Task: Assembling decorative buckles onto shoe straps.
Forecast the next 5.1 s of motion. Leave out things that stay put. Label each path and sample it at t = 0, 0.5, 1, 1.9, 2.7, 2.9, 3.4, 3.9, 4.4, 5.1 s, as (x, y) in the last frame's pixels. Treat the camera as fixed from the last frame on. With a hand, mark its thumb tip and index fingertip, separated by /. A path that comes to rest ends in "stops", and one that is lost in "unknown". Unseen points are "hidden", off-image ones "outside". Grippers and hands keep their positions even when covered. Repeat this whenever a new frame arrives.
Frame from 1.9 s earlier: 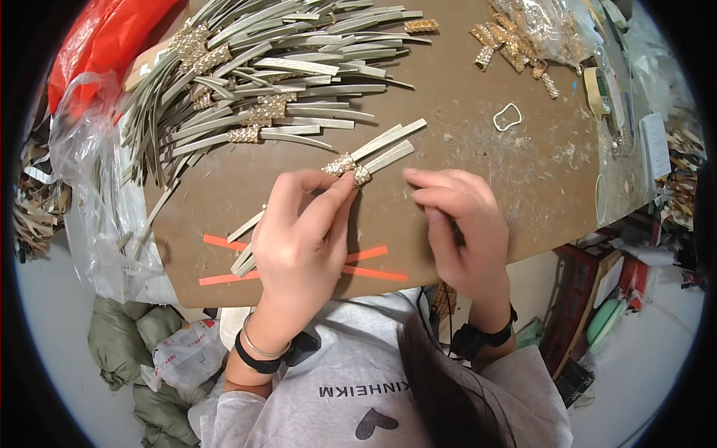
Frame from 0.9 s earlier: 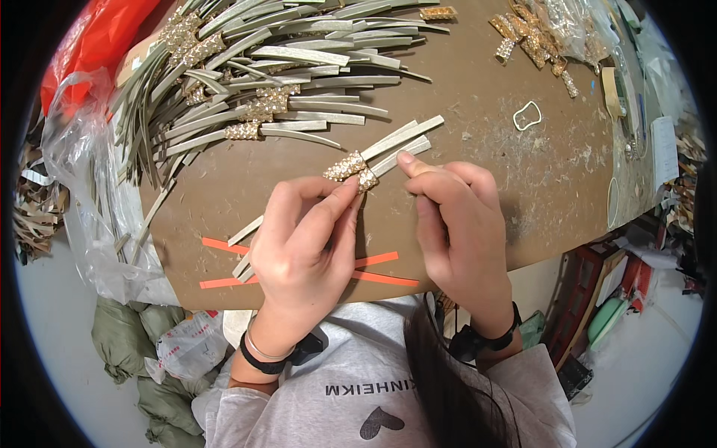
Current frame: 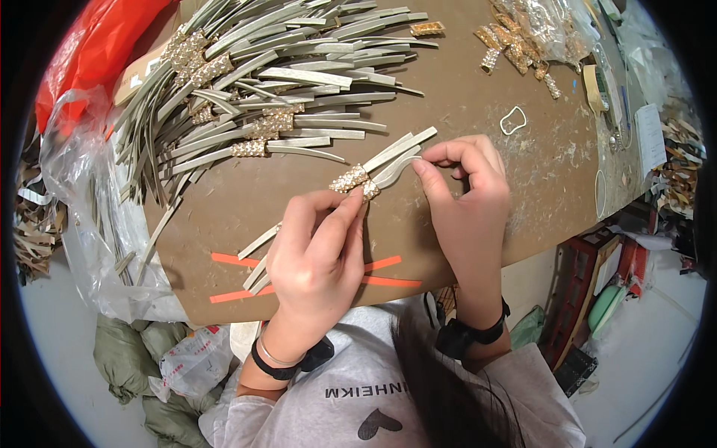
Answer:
pair of grey shoe straps: hidden hidden hidden hidden (92, 182) (90, 179) (81, 194) (224, 332) (387, 259) (423, 297)
left hand: (355, 213)/(355, 196) (352, 211)/(355, 195) (352, 217)/(352, 199) (78, 249)/(71, 251) (94, 199)/(91, 195) (92, 204)/(87, 201) (82, 214)/(82, 213) (224, 340)/(227, 325) (382, 284)/(383, 277) (402, 314)/(407, 299)
right hand: (424, 167)/(435, 160) (442, 154)/(447, 150) (452, 150)/(454, 128) (451, 164)/(441, 146) (411, 209)/(394, 196) (427, 215)/(411, 203) (362, 240)/(342, 230) (282, 321)/(233, 250) (410, 263)/(397, 247) (501, 109)/(495, 90)

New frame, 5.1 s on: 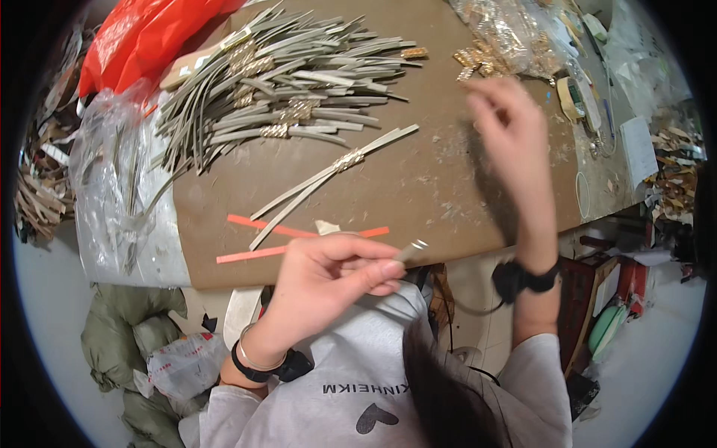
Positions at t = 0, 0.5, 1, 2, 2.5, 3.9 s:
pair of grey shoe straps: (408, 252) (425, 296) (372, 255) (374, 258) (380, 258) (362, 243)
gold rhinestone buckle: hidden (487, 72) (411, 231) (402, 246) (407, 244) (407, 224)
left hand: (388, 265)/(394, 255) (405, 308)/(415, 295) (357, 269)/(362, 253) (366, 269)/(369, 255) (367, 275)/(370, 260) (354, 250)/(357, 245)
right hand: (472, 107)/(467, 94) (490, 102)/(486, 88) (410, 245)/(395, 216) (405, 254)/(399, 227) (415, 248)/(405, 222) (414, 231)/(398, 194)

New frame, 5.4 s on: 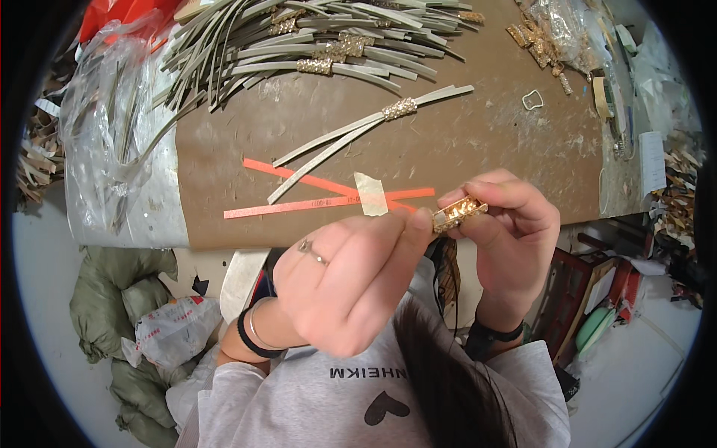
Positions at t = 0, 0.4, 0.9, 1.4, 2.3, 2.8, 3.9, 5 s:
pair of grey shoe straps: (438, 222) (457, 229) (432, 244) (419, 231) (481, 238) (444, 242) (433, 219) (452, 214)
gold rhinestone buckle: (459, 212) (474, 218) (458, 233) (428, 221) (453, 235) (438, 218) (417, 225) (419, 232)
left hand: (379, 252)/(409, 213) (415, 260)/(433, 221) (409, 249)/(408, 249) (398, 236)/(405, 218) (426, 260)/(438, 233) (415, 232)/(421, 206) (389, 236)/(399, 219) (413, 250)/(414, 223)
right hand: (458, 224)/(468, 188) (468, 233)/(479, 198) (461, 242)/(468, 218) (448, 227)/(449, 212) (507, 233)/(523, 226) (456, 235)/(466, 198) (439, 235)/(448, 175) (482, 209)/(469, 179)

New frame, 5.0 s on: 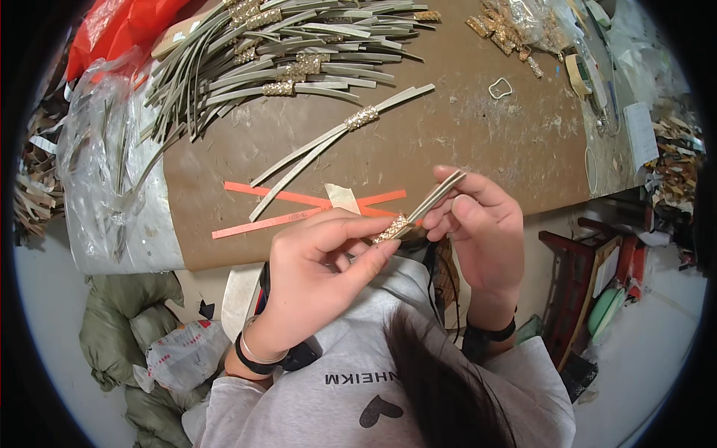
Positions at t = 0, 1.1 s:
pair of grey shoe straps: (421, 209) (395, 125)
gold rhinestone buckle: (391, 231) (378, 132)
left hand: (387, 250)/(385, 223) (371, 146)/(366, 135)
right hand: (452, 201)/(435, 173) (469, 157)/(460, 143)

